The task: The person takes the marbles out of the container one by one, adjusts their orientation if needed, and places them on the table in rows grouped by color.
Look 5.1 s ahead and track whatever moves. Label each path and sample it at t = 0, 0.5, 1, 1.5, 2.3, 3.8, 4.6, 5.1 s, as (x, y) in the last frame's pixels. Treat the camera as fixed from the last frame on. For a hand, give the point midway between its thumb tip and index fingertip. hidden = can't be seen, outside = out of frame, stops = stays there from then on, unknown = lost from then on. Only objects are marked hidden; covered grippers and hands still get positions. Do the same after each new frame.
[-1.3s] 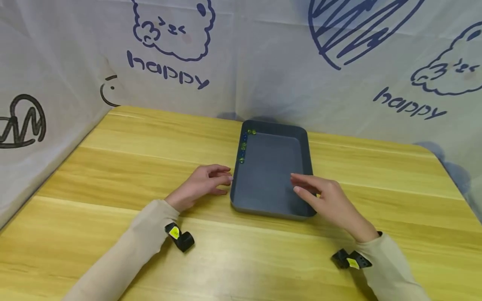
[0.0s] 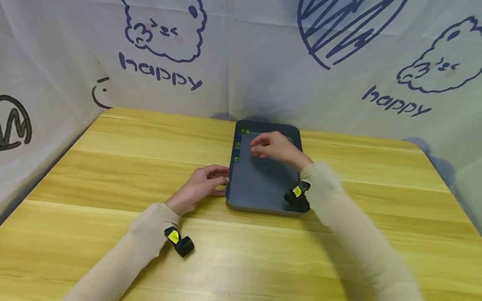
yellow-green glass marble: (236, 160) (236, 160) (236, 160) (237, 161) (240, 153) (252, 167) (249, 171) (248, 194)
right hand: (249, 148) (240, 153) (237, 157) (234, 160) (239, 153) (249, 168) (247, 172) (246, 194)

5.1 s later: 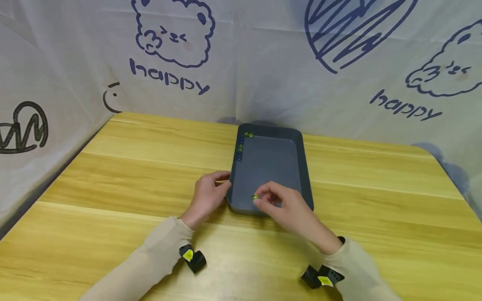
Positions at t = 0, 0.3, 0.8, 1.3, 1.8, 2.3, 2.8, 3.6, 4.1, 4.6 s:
yellow-green glass marble: (255, 197) (249, 208) (235, 224) (234, 227) (234, 228) stops
right hand: (253, 197) (245, 207) (234, 222) (232, 226) (233, 227) (234, 227) (234, 226) (233, 227) (235, 226) (255, 199)

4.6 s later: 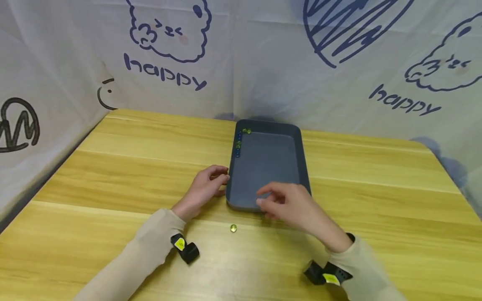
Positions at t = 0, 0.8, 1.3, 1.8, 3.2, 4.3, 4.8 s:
yellow-green glass marble: (238, 146) (238, 146) (238, 146) (239, 146) (250, 131) (267, 163) (261, 178)
right hand: (254, 196) (248, 137) (241, 144) (237, 146) (248, 132) (263, 163) (258, 180)

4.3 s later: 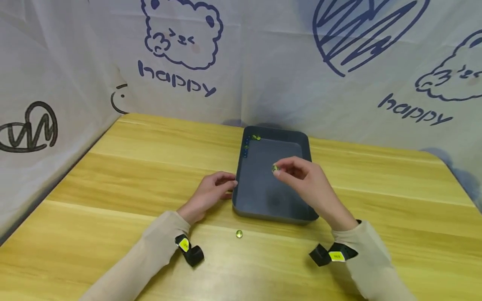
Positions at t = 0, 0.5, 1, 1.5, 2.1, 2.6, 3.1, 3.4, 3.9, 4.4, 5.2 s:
yellow-green glass marble: (275, 169) (269, 185) (263, 214) (259, 227) (255, 233) stops
right hand: (271, 169) (265, 186) (260, 211) (255, 225) (253, 229) stops

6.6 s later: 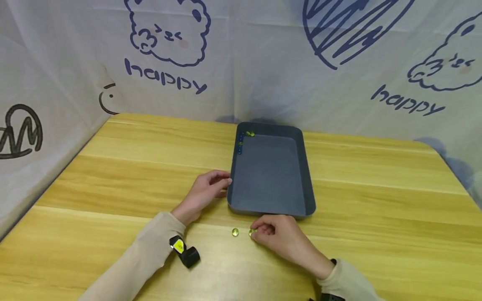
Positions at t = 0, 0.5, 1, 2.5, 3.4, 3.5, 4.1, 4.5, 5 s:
yellow-green glass marble: (241, 144) (241, 144) (241, 144) (241, 144) (239, 149) (239, 148) (239, 149) (240, 148) (246, 135)
right hand: (250, 229) (251, 227) (270, 182) (240, 143) (237, 147) (237, 147) (237, 147) (238, 145) (243, 135)

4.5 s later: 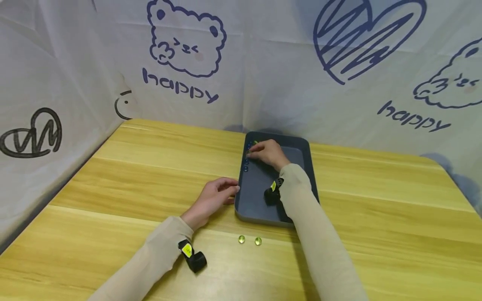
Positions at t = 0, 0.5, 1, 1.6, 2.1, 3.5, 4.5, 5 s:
yellow-green glass marble: (248, 156) (255, 143) (263, 147) (272, 181) (272, 195) (278, 229) (274, 243) (274, 248)
right hand: (246, 153) (252, 143) (258, 148) (268, 180) (268, 192) (272, 226) (268, 240) (269, 245)

